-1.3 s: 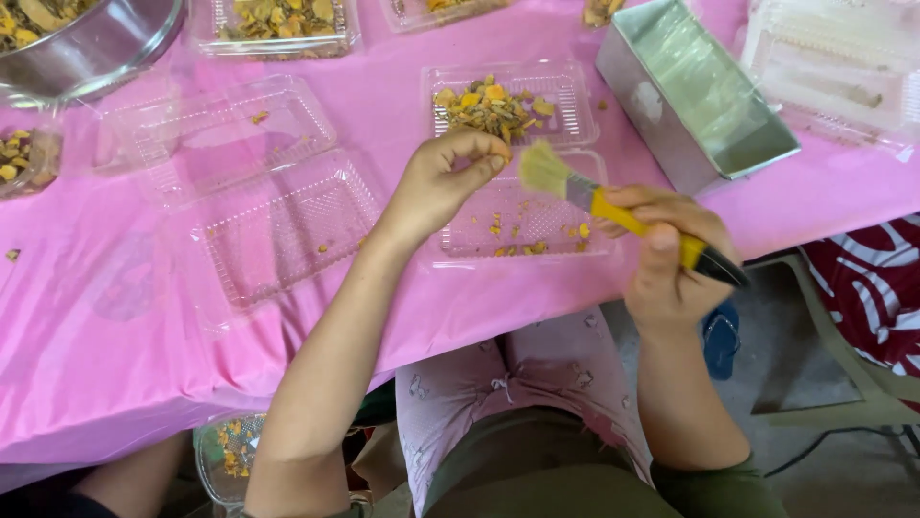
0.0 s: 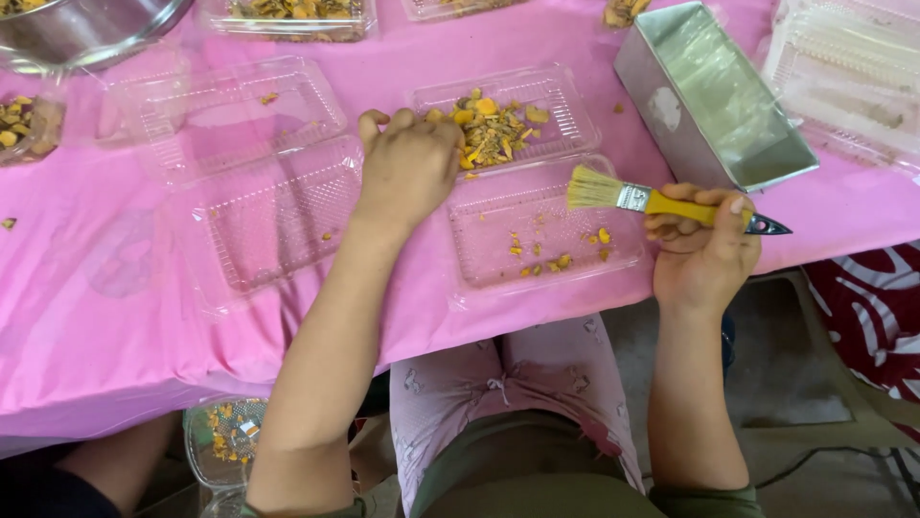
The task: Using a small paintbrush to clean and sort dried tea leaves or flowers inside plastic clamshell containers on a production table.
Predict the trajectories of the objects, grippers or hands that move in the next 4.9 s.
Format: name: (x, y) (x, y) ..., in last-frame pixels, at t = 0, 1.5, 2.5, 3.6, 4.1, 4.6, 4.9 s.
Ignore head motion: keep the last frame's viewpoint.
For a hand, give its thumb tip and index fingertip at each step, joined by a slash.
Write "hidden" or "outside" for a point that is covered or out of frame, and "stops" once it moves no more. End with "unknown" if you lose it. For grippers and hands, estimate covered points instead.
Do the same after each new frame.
yellow-handled paintbrush: (668, 203) (686, 196) (686, 199) (662, 190) (722, 182) (763, 201) (792, 205)
small dried yellow slice: (604, 236) hidden hidden (527, 101) hidden hidden hidden
left hand: (446, 148)/(449, 155) (608, 248)/(591, 247) (601, 247)/(597, 239) (520, 100)/(534, 92) (569, 171)/(568, 169) (591, 176)/(602, 183) (593, 176)/(605, 179)
right hand: (734, 200)/(699, 201) (766, 206)/(720, 196) (759, 208)/(716, 199) (723, 195)/(702, 190) (805, 200)/(767, 189) (857, 226)/(809, 210) (890, 233)/(841, 214)

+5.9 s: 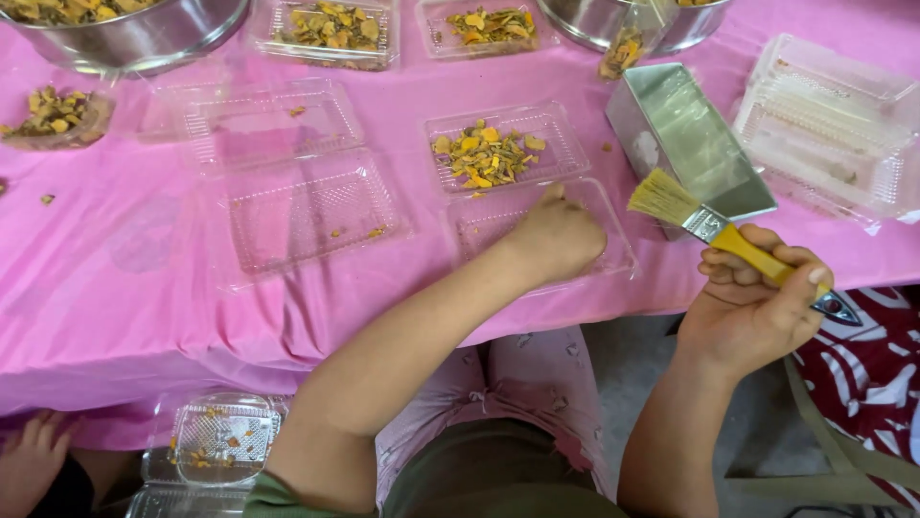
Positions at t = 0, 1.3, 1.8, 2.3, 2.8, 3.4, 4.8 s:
yellow-handled paintbrush: (733, 240) (638, 225) (652, 221) (627, 243) (607, 241) (671, 265) (690, 263)
left hand: (573, 250)/(572, 259) (525, 111)/(532, 109) (498, 253)/(495, 256) (526, 194)/(528, 203) (513, 152)/(521, 153) (510, 249)/(509, 258) (554, 254)/(581, 248)
right hand: (823, 267)/(778, 253) (683, 233)/(669, 224) (710, 226)/(683, 221) (682, 278)/(671, 259) (640, 258)/(633, 244) (728, 291)/(712, 275) (748, 286)/(739, 276)

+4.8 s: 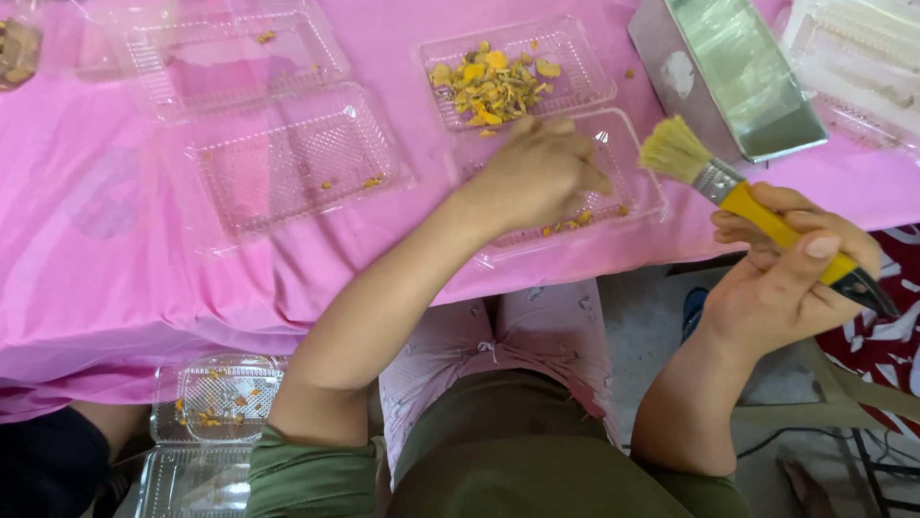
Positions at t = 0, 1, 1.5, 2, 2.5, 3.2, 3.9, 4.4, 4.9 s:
yellow-handled paintbrush: (750, 207) (684, 214) (710, 202) (734, 201) (658, 153) (652, 163) (680, 182) (675, 178) (628, 178)
small dried yellow slice: hidden (594, 143) (538, 54) hidden hidden hidden hidden hidden hidden
pinch of dried yellow bits: (572, 223) (572, 223) (572, 223) (572, 223) (566, 214) (563, 217) (538, 83) (540, 90) (534, 86)
left hand: (578, 199)/(608, 191) (588, 150)/(609, 128) (532, 55)/(541, 46) (527, 216)/(587, 190) (551, 230)/(585, 213) (564, 226)/(568, 226) (537, 99)/(553, 81) (536, 106)/(553, 83) (529, 96)/(548, 81)
right hand: (825, 234)/(806, 220) (738, 249)/(716, 217) (768, 229)/(748, 207) (809, 230)/(788, 212) (721, 182)/(690, 167) (711, 188)/(685, 177) (752, 252)/(745, 217) (732, 220)/(706, 179) (668, 195)/(645, 180)

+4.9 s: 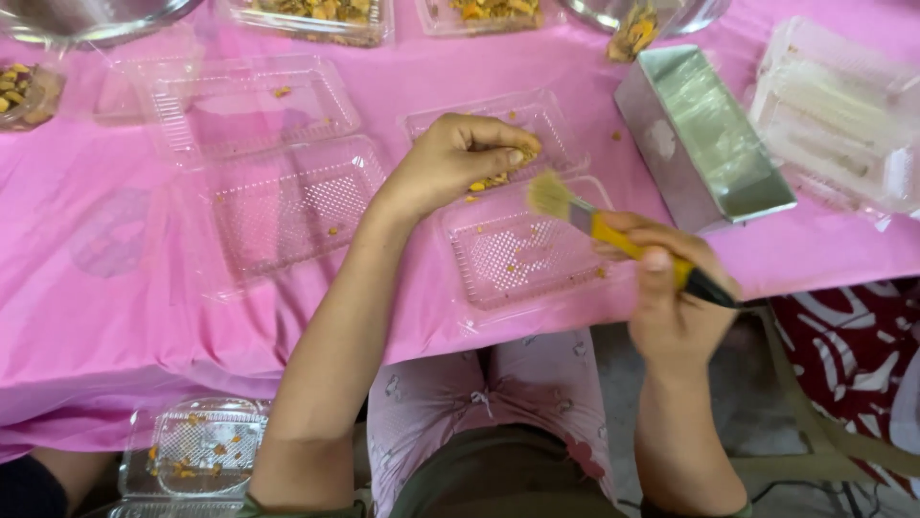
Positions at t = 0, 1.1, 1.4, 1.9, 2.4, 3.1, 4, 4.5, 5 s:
yellow-handled paintbrush: (615, 236) (648, 225) (628, 230) (629, 238) (628, 272) (617, 227) (621, 239) stops
clear clamshell container with dried yellow slices: (513, 197) (502, 200) (504, 193) (507, 194) (509, 205) (516, 181) stops
left hand: (523, 158)/(540, 146) (452, 204)/(484, 203) (462, 205)/(493, 202) (465, 198)/(479, 200) (455, 179)/(453, 184) (472, 218)/(468, 212) (498, 190)/(495, 198) (520, 216)/(533, 211) (506, 196)/(502, 197)
right hand: (652, 254)/(631, 238) (701, 246)/(687, 232) (672, 240)/(655, 231) (676, 254)/(660, 241) (678, 304)/(663, 282) (645, 239)/(637, 228) (650, 252)/(641, 241) (656, 255)/(644, 241) (648, 257)/(637, 242)

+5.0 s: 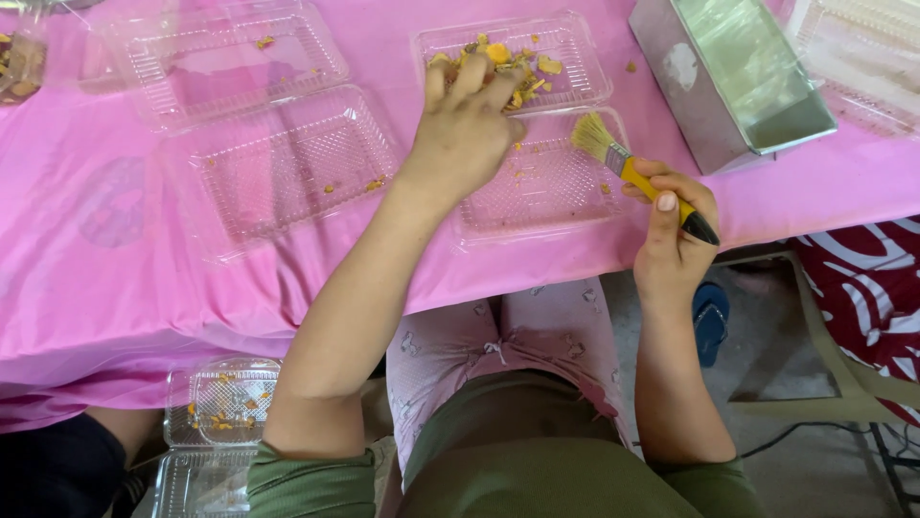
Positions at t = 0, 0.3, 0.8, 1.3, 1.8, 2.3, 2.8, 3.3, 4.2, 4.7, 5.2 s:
yellow-handled paintbrush: (638, 177) (639, 178) (639, 179) (639, 179) (638, 180) (650, 180) (619, 197) (741, 196) (683, 166) (729, 176) (673, 198)
small dried yellow slice: hidden hidden hidden hidden hidden hidden hidden (611, 191) (609, 131) (608, 95) hidden
left hand: (512, 141)/(508, 142) (506, 154)/(495, 155) (518, 160)/(505, 161) (519, 159)/(500, 159) (513, 179)/(511, 168) (546, 166)/(530, 176) (550, 121)/(564, 116) (496, 92)/(533, 70) (621, 179)/(613, 178) (610, 92)/(591, 115) (499, 10)/(500, 27)
right hand: (665, 197)/(654, 181) (666, 199)/(653, 184) (666, 199)/(653, 185) (663, 198)/(654, 184) (662, 200)/(651, 187) (684, 208)/(668, 189) (641, 233)/(619, 209) (795, 220)/(776, 202) (732, 196)/(711, 184) (790, 252)/(777, 211) (720, 236)/(705, 211)

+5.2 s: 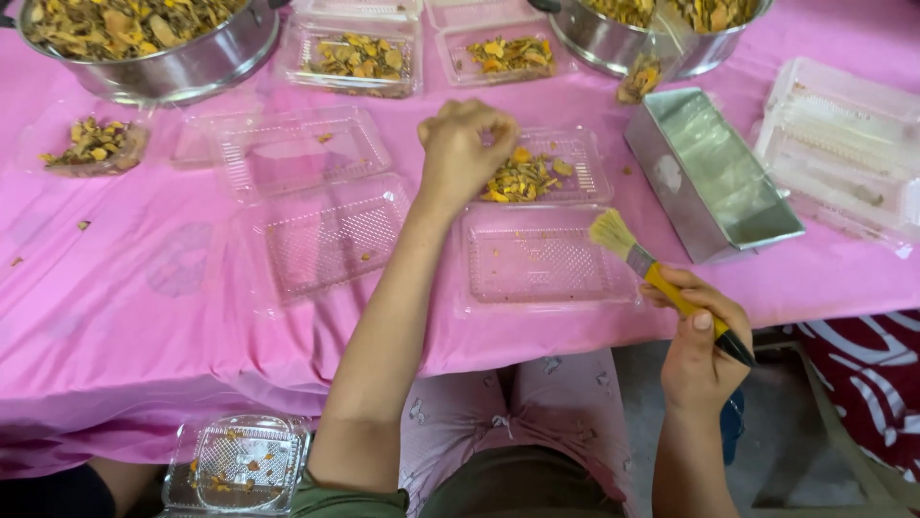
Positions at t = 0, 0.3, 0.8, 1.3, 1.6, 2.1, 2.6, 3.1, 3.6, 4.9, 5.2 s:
yellow-handled paintbrush: (663, 281) (666, 273) (595, 280) (583, 266) (588, 271) (588, 271) (588, 271) (588, 271) (588, 271) (611, 253) (678, 197)
small dried brownish bit: hidden hidden (626, 170) (626, 170) (626, 170) (626, 170) (626, 170) (589, 155) (543, 136) (522, 152) (537, 149)
left hand: (515, 126)/(516, 139) (508, 148)/(516, 141) (408, 119)/(416, 88) (517, 178)/(515, 165) (541, 203)/(530, 189) (571, 232)/(541, 225) (545, 228)/(545, 207) (542, 220)/(542, 210) (541, 144)/(548, 139) (524, 155)/(516, 159) (536, 153)/(542, 158)
right hand: (703, 315)/(689, 293) (692, 314)/(687, 290) (602, 307)/(603, 292) (588, 284)/(617, 261) (734, 247)/(754, 221) (729, 182)/(755, 167) (664, 166)/(658, 170) (628, 155)/(633, 167) (548, 134)/(544, 133) (666, 230)/(664, 231) (784, 281)/(784, 268)

